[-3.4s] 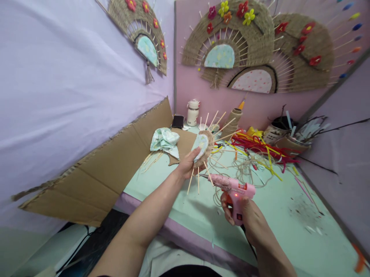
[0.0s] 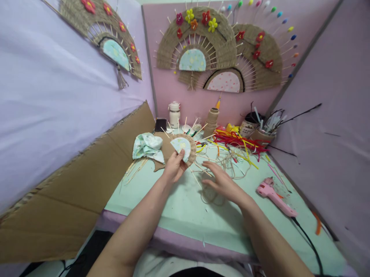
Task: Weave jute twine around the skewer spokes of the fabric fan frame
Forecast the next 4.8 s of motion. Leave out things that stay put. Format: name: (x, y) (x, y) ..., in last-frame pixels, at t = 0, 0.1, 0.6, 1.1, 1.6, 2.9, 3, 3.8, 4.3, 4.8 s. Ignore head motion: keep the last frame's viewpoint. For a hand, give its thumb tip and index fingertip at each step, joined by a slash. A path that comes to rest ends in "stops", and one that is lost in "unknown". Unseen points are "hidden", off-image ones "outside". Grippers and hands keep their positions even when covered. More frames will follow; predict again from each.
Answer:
loose jute twine strand: (212, 192) (212, 192) (211, 183) (213, 184) (212, 183) (213, 184) (213, 184) stops
right hand: (206, 178)/(203, 167) (197, 175)/(195, 169) (207, 160)/(206, 163) (208, 159)/(208, 162) (210, 159)/(211, 157) (213, 156)/(213, 159) (213, 156)/(213, 158) (214, 154)/(215, 158) (211, 159)/(209, 159) (207, 165)/(204, 163)

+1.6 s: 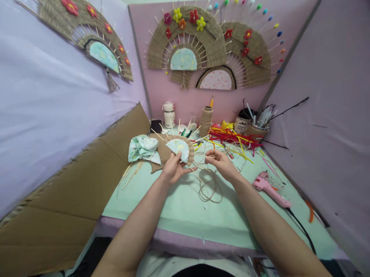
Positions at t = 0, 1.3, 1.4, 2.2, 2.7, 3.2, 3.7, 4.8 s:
right hand: (205, 158)/(206, 156) (208, 155)/(208, 157) (208, 155)/(208, 157) (209, 153)/(210, 157) (206, 157)/(204, 158) (203, 164)/(199, 162) stops

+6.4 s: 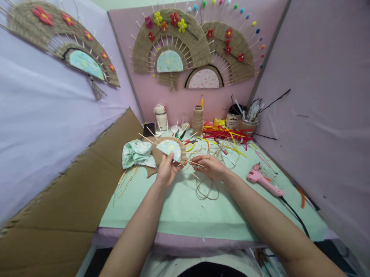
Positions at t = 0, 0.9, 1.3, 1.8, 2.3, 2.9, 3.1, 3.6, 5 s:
small fabric fan frame with skewer spokes: (171, 149) (166, 148) (165, 147) (165, 147) (164, 148) (167, 150) (169, 152) (169, 151) (163, 147)
pink hot glue gun: (262, 181) (261, 179) (261, 178) (260, 179) (260, 174) (214, 174) (213, 176) (212, 174) (252, 160)
left hand: (175, 152)/(172, 148) (172, 151)/(167, 148) (176, 153)/(168, 148) (179, 155)/(173, 148) (179, 155)/(171, 149) (185, 158)/(174, 150) (186, 159)/(175, 150) (186, 159)/(175, 150) (180, 154)/(171, 148)
right hand: (198, 164)/(194, 160) (238, 159)/(234, 156) (267, 182)/(273, 179) (262, 184)/(269, 187) (258, 175)/(262, 178) (213, 183)/(212, 178) (212, 184)/(211, 180) (212, 182)/(211, 179) (248, 165)/(251, 167)

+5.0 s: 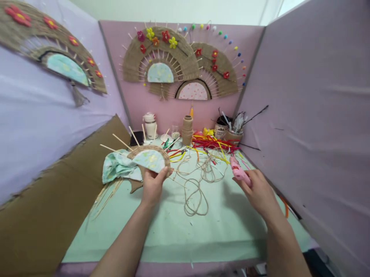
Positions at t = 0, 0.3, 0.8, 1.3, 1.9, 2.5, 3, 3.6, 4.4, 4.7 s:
small fabric fan frame with skewer spokes: (150, 159) (154, 160) (158, 161) (163, 162) (164, 162) (160, 162) (165, 163) stops
pink hot glue gun: (240, 172) (247, 183) (248, 188) stops
left hand: (168, 166)/(159, 160) (169, 166)/(161, 159) (170, 168)/(165, 162) (173, 170)/(169, 164) (174, 170)/(171, 164) (171, 168)/(167, 163) (177, 172)/(171, 164) (180, 174)/(174, 166) stops
right hand: (236, 177)/(240, 180) (244, 185)/(251, 187) (198, 163)/(192, 158) (188, 165)/(187, 169) (189, 167)/(190, 172) (194, 162)/(192, 159) (190, 169)/(189, 173) (190, 174)/(193, 178) stops

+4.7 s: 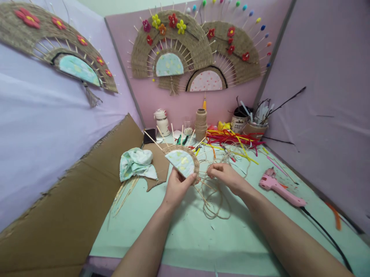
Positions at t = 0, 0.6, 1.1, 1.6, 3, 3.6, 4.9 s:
pink hot glue gun: (278, 189) (278, 189) (278, 189) (278, 189) (293, 175) (226, 182) (215, 182)
left hand: (196, 173)/(187, 164) (195, 172)/(187, 162) (189, 171)/(184, 163) (185, 168)/(185, 164) (179, 164)/(184, 164) (181, 167)/(186, 163) (182, 169)/(185, 163)
right hand: (209, 173)/(211, 178) (211, 165)/(210, 175) (213, 160)/(207, 166) (226, 153)/(223, 158) (280, 182)/(274, 173) (230, 189)/(213, 189) (220, 188)/(205, 189)

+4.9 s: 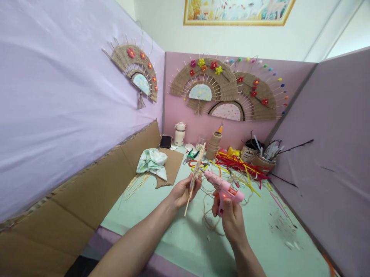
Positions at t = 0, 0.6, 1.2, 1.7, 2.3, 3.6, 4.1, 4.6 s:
pink hot glue gun: (225, 190) (225, 190) (226, 190) (280, 216) (288, 228) stops
left hand: (194, 176)/(198, 172) (194, 175)/(197, 173) (194, 175)/(201, 174) (194, 172)/(193, 172) (199, 175)/(196, 167) (202, 176)/(198, 170) (203, 177)/(198, 169) (196, 172)/(192, 167)
right hand: (227, 196)/(212, 197) (227, 195)/(213, 198) (228, 196)/(214, 199) (276, 214)/(285, 222) (211, 189)/(208, 185) (222, 178)/(221, 179) (222, 177)/(221, 179) (230, 175)/(227, 171)

